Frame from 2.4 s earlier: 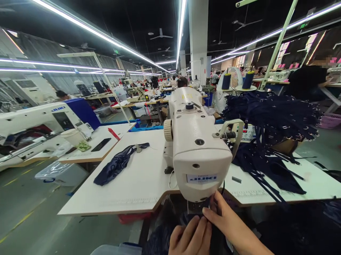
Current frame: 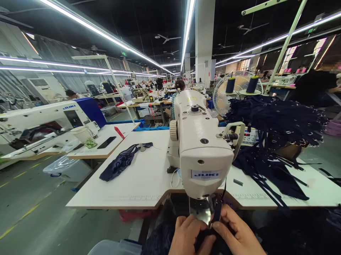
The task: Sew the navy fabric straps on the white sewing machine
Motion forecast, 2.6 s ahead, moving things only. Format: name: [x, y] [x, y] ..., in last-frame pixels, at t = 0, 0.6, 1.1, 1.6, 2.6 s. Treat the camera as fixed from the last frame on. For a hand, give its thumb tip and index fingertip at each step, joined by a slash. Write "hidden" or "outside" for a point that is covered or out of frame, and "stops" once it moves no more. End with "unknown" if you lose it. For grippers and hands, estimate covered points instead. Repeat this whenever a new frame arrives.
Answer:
navy fabric piece with strap: [212, 231] [214, 233] [210, 233] [211, 225] [208, 211]
right hand: [214, 220]/[217, 227] [214, 233]/[210, 231] [210, 223]/[208, 225] [208, 203]/[206, 200] [205, 187]/[197, 178]

